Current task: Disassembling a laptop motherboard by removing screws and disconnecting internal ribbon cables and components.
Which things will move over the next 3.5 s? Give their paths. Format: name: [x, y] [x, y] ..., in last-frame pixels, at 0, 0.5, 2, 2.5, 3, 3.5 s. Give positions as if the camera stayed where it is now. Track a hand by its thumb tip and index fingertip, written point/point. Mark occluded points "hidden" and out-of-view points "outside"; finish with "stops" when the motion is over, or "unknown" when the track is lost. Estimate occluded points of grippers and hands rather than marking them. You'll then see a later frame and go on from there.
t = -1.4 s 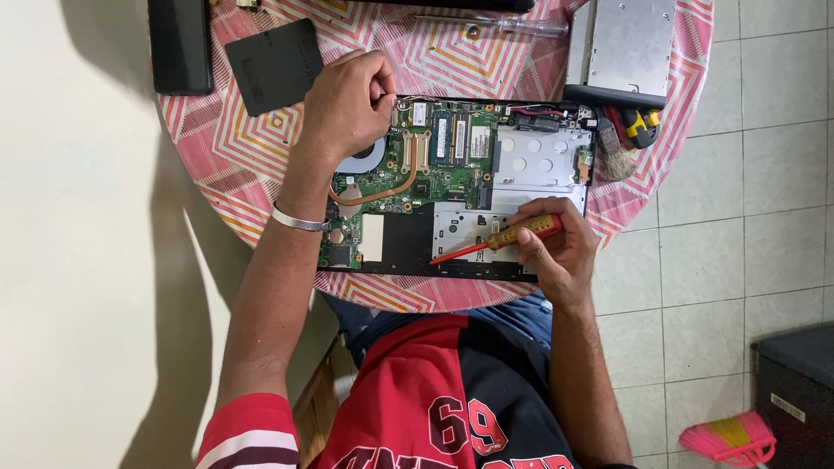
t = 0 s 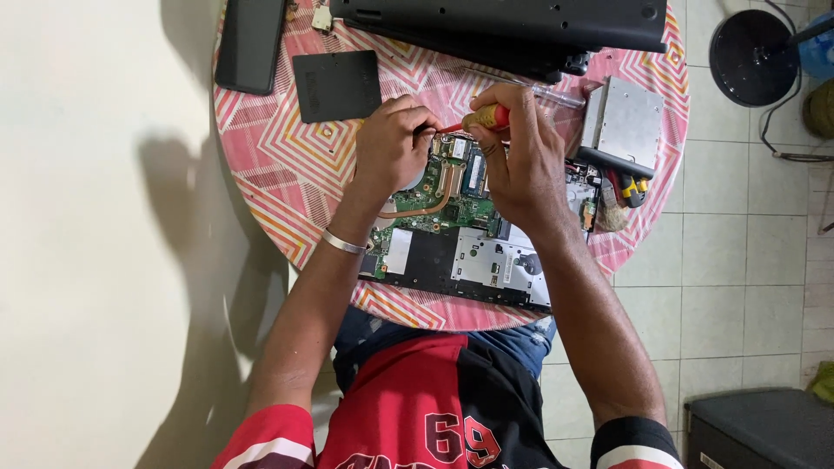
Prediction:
red and yellow screwdriver: [480, 120] [477, 116] [459, 91] [455, 86] hidden hidden
left hand: [429, 128]/[438, 129] [429, 128]/[438, 128] [456, 121]/[464, 112] [453, 116]/[458, 47] [458, 125]/[463, 50] [456, 129]/[449, 39]
right hand: [476, 122]/[480, 107] [471, 119]/[474, 105] [458, 95]/[455, 78] [453, 102]/[449, 113] [443, 107]/[455, 112] [446, 111]/[449, 108]

